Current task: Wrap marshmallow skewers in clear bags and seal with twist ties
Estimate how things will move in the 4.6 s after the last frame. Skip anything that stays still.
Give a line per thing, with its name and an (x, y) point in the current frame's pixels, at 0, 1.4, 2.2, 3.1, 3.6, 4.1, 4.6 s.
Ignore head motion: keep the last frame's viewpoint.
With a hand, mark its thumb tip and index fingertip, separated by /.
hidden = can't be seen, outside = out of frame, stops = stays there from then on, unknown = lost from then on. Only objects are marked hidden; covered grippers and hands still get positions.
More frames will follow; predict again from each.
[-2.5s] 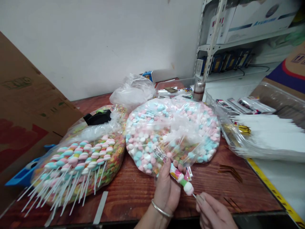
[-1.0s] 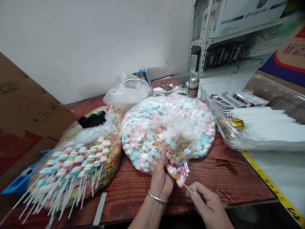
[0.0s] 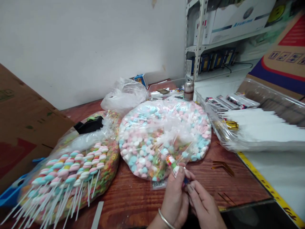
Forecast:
pastel marshmallow skewer: (171, 162) (176, 167) (165, 166) (195, 175) (191, 165) (185, 161) (187, 161)
clear printed candy bag: (173, 165) (176, 169) (166, 169) (194, 175) (190, 166) (185, 162) (187, 163)
gold twist tie: hidden hidden hidden (193, 179) (184, 179) (188, 180) (183, 177)
left hand: (180, 167)/(184, 166) (185, 180)/(187, 180) (169, 176)/(168, 173) (178, 185)/(185, 179) (179, 175)/(181, 176) (182, 172)/(183, 174) (179, 174)/(185, 171)
right hand: (189, 189)/(182, 184) (185, 182)/(183, 192) (228, 194)/(229, 200) (198, 184)/(194, 180) (190, 181)/(189, 184) (179, 182)/(180, 178) (184, 177)/(182, 180)

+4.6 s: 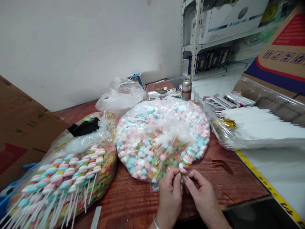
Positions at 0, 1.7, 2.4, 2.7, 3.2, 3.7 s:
clear printed candy bag: hidden (169, 183) (173, 191) (166, 199) (142, 202) (151, 203)
right hand: (184, 177)/(182, 181) (182, 183)/(179, 182) (189, 196)/(189, 174) (176, 198)/(173, 196) (168, 209)/(166, 195) (169, 206)/(161, 200)

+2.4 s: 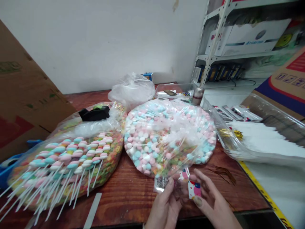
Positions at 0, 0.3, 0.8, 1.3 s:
clear printed candy bag: (178, 187) (172, 193) (150, 192) (157, 194)
left hand: (173, 179)/(177, 176) (172, 186)/(171, 183) (146, 185)/(144, 184) (159, 190)/(158, 190)
right hand: (194, 194)/(194, 174) (183, 193)/(177, 192) (177, 201)/(175, 188) (174, 200)/(166, 194)

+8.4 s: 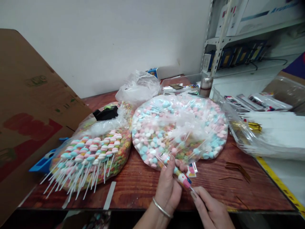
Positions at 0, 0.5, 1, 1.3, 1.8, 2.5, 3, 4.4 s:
clear printed candy bag: (175, 170) (173, 161) (181, 162) (184, 160) (175, 159) (206, 160) (204, 155) (195, 173)
pastel marshmallow skewer: (177, 172) (172, 159) (179, 159) (183, 158) (176, 157) (207, 159) (204, 154) (195, 170)
gold twist tie: (230, 177) (230, 177) (230, 177) (230, 177) (229, 176) (198, 162) (200, 167) (200, 194)
left hand: (176, 157)/(177, 157) (184, 167)/(194, 169) (186, 171)/(196, 168) (193, 176)/(199, 173) (181, 168)/(182, 169) (190, 167)/(194, 164) (196, 164)/(198, 166) (197, 193)/(205, 182)
right hand: (191, 197)/(190, 204) (187, 182)/(180, 177) (194, 175)/(188, 178) (195, 177)/(189, 179) (231, 179)/(225, 174) (198, 167)/(201, 179) (198, 168)/(197, 174) (201, 188)/(204, 199)

